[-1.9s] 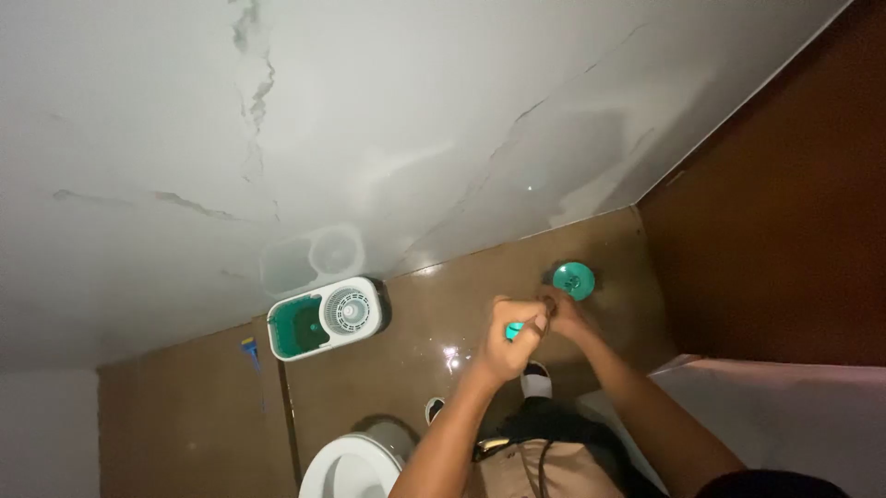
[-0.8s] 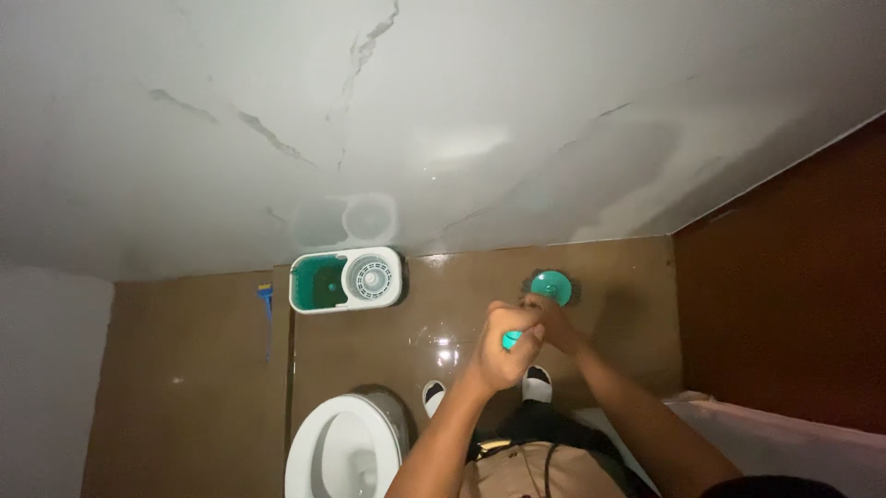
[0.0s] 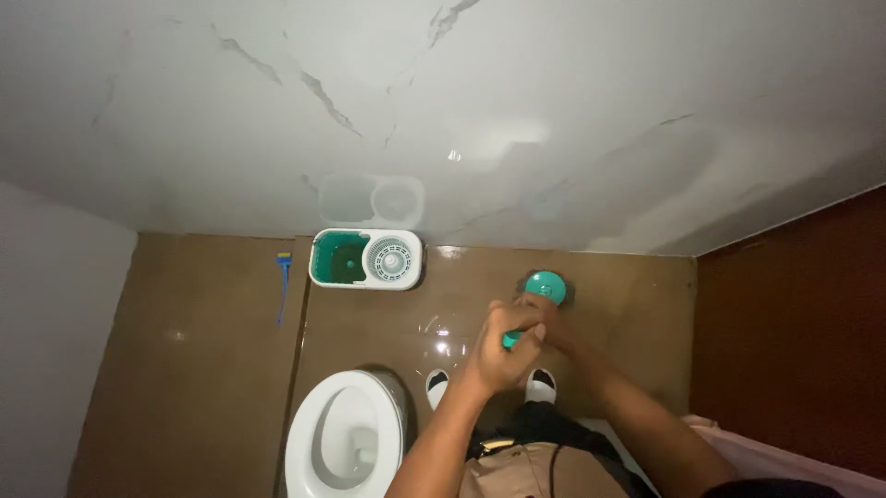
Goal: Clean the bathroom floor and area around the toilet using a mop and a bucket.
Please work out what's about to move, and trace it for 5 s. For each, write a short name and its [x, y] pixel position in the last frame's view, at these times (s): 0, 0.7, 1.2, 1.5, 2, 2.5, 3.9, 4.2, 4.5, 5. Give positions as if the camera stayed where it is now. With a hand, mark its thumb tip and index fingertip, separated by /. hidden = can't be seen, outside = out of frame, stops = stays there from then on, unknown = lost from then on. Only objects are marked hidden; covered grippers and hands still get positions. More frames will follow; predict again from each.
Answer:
spin mop with teal head: [534, 304] [505, 302] [483, 304] [465, 308] [443, 315] [434, 325] [461, 295] [472, 291] [485, 287] [516, 280]
left hand: [538, 332]/[536, 334] [498, 330]/[493, 340] [475, 336]/[473, 326] [460, 347]/[458, 336] [441, 361]/[440, 354] [441, 358]/[432, 371] [479, 320]/[464, 336] [492, 315]/[477, 331] [508, 306]/[493, 322] [545, 299]/[529, 315]
right hand: [522, 326]/[528, 317] [496, 322]/[499, 313] [472, 322]/[473, 313] [458, 315]/[462, 315] [444, 321]/[454, 316] [452, 328]/[439, 323] [454, 318]/[469, 321] [467, 313]/[465, 315] [477, 302]/[475, 308] [509, 308]/[515, 307]

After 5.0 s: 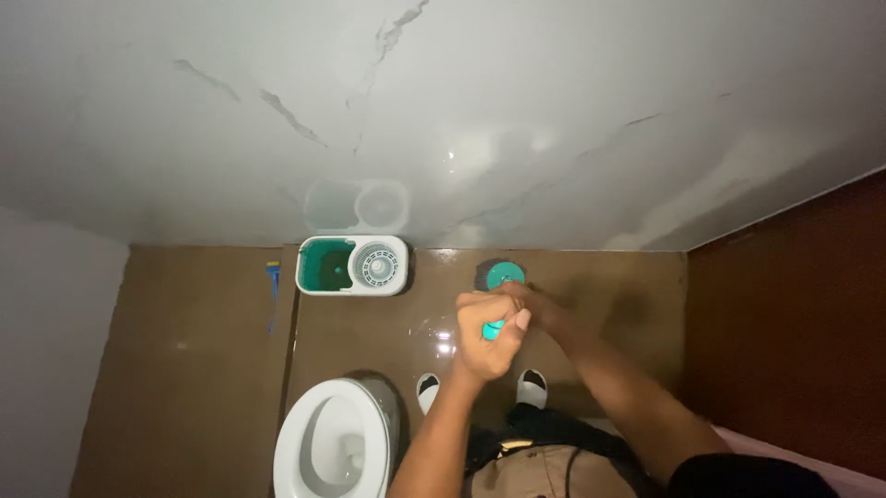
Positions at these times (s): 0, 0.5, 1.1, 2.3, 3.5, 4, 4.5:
spin mop with teal head: [503, 292] [526, 289] [556, 290] [599, 291] [646, 304] [655, 309] [645, 312]
left hand: [525, 314]/[510, 329] [556, 309]/[536, 324] [597, 310]/[571, 325] [627, 303]/[595, 313] [671, 315]/[637, 317] [688, 318]/[662, 324] [671, 320]/[652, 325]
right hand: [498, 318]/[504, 317] [521, 306]/[518, 315] [540, 316]/[536, 310] [569, 311]/[572, 306] [603, 314]/[601, 313] [608, 315]/[611, 315] [606, 311]/[610, 316]

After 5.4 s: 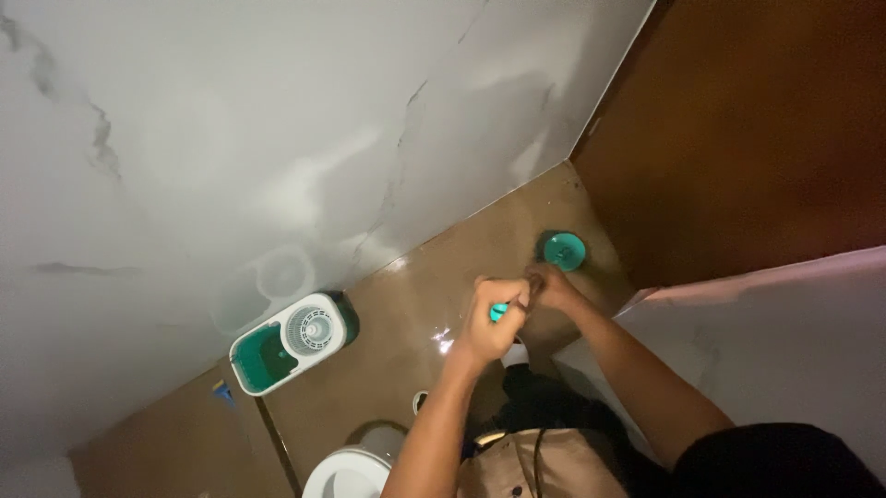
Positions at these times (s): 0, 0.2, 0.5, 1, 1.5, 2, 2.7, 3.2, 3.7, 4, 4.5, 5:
spin mop with teal head: [544, 271] [535, 275] [521, 280] [501, 289] [466, 307] [437, 324] [386, 359] [361, 378] [365, 376] [367, 372] [362, 387] [354, 389]
left hand: [521, 306]/[512, 309] [515, 312]/[503, 315] [501, 316]/[489, 320] [472, 329]/[462, 335] [442, 345]/[440, 356] [408, 364]/[403, 376] [350, 408]/[351, 419] [327, 437]/[333, 439] [326, 442]/[329, 439] [333, 435]/[330, 422] [336, 447]/[332, 458] [340, 425]/[336, 449]
right hand: [525, 288]/[531, 276] [520, 292]/[526, 284] [508, 304]/[512, 290] [493, 310]/[501, 297] [454, 338]/[450, 327] [437, 347]/[439, 335] [389, 384]/[381, 375] [375, 393]/[362, 388] [392, 380]/[382, 375] [399, 369]/[389, 365] [402, 391]/[392, 386] [386, 380]/[383, 382]

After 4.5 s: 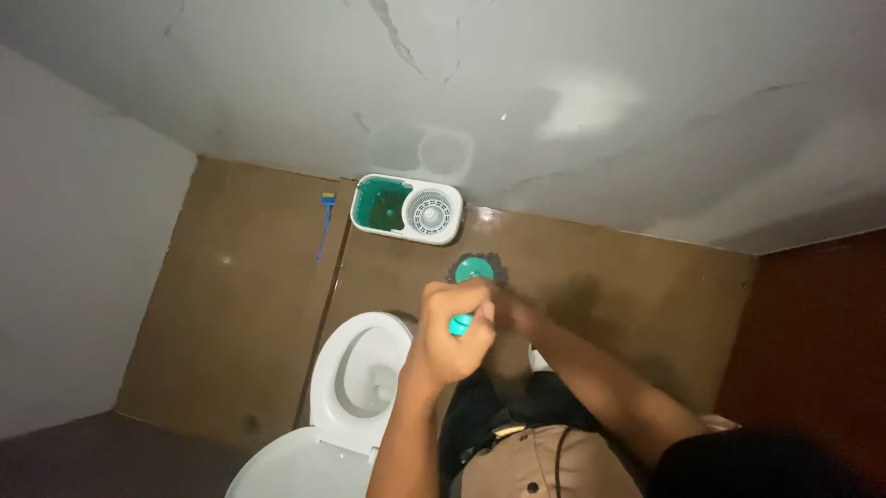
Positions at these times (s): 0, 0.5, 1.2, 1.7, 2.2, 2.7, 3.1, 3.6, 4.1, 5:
spin mop with teal head: [469, 288] [472, 285] [499, 284] [531, 281] [548, 278] [576, 283] [600, 287] [620, 288] [636, 298] [634, 301]
left hand: [488, 315]/[474, 321] [507, 302]/[483, 316] [528, 293]/[502, 308] [552, 276]/[525, 295] [563, 271]/[533, 288] [582, 268]/[553, 287] [601, 270]/[572, 290] [625, 268]/[595, 287] [633, 279]/[611, 295] [629, 270]/[605, 304]
right hand: [465, 316]/[459, 306] [470, 298]/[465, 298] [483, 296]/[486, 295] [502, 298]/[505, 291] [513, 288]/[518, 286] [541, 296]/[544, 297] [558, 296]/[568, 299] [582, 296]/[583, 296] [603, 310]/[610, 308] [590, 308]/[602, 310]

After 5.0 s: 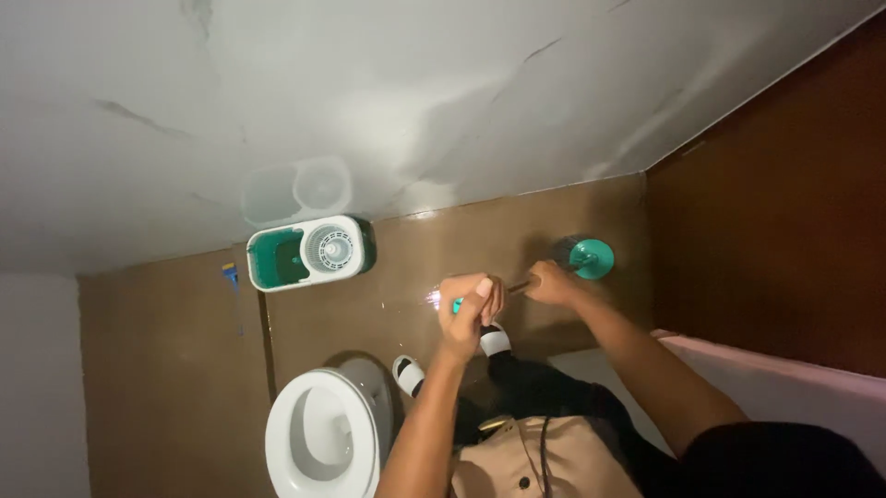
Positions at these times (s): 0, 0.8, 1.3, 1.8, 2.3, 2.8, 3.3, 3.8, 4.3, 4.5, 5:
spin mop with teal head: [539, 278] [496, 299] [468, 312] [434, 319] [402, 325] [376, 334] [376, 334] [395, 331] [418, 320] [430, 318] [463, 304]
left hand: [483, 283]/[483, 320] [425, 323]/[425, 357] [387, 342]/[387, 376] [339, 354]/[341, 389] [294, 369]/[300, 403] [277, 383]/[285, 408] [268, 397]/[299, 422] [291, 391]/[320, 412] [334, 367]/[357, 388] [354, 355]/[371, 378] [397, 323]/[408, 350]
right hand: [521, 288]/[533, 284] [491, 309]/[493, 295] [470, 315]/[470, 306] [441, 320]/[447, 317] [412, 323]/[422, 320] [386, 332]/[396, 324] [387, 334]/[378, 322] [415, 333]/[415, 329] [429, 323]/[436, 317] [439, 323]/[442, 316] [462, 310]/[464, 305]

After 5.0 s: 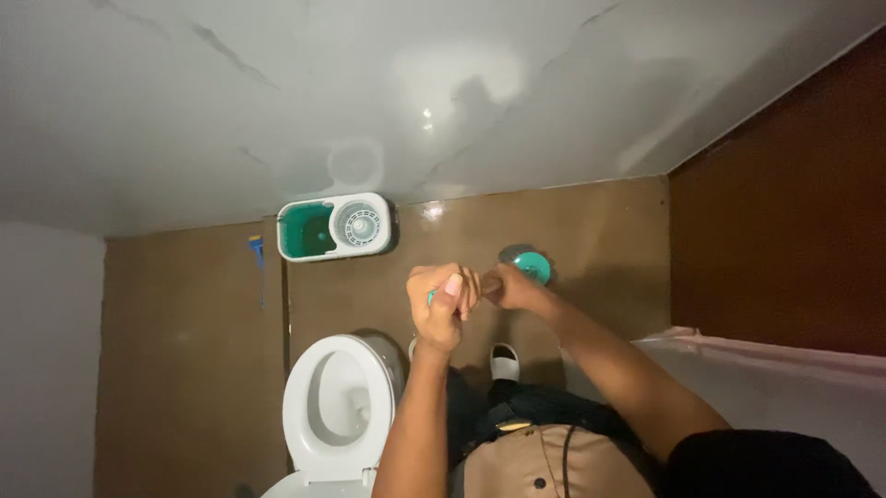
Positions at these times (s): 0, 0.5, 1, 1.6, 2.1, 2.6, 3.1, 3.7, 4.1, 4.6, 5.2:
spin mop with teal head: [497, 281] [540, 268] [579, 262] [611, 265] [626, 271] [624, 277] [619, 288] [591, 294] [575, 301] [553, 307] [525, 312]
left hand: [454, 278]/[457, 309] [507, 260]/[504, 288] [570, 242]/[556, 273] [624, 242]/[603, 272] [631, 252]/[613, 282] [612, 256]/[602, 286] [598, 278]/[583, 310] [581, 280]/[562, 308] [561, 290]/[544, 317] [529, 300]/[513, 327] [486, 315]/[476, 333]
right hand: [486, 293]/[488, 289] [516, 282]/[521, 271] [544, 273]/[554, 274] [574, 276]/[572, 269] [584, 281]/[583, 275] [585, 284]/[590, 284] [582, 293]/[587, 293] [558, 297]/[571, 301] [543, 306]/[551, 301] [527, 314]/[533, 310] [496, 314]/[498, 324]

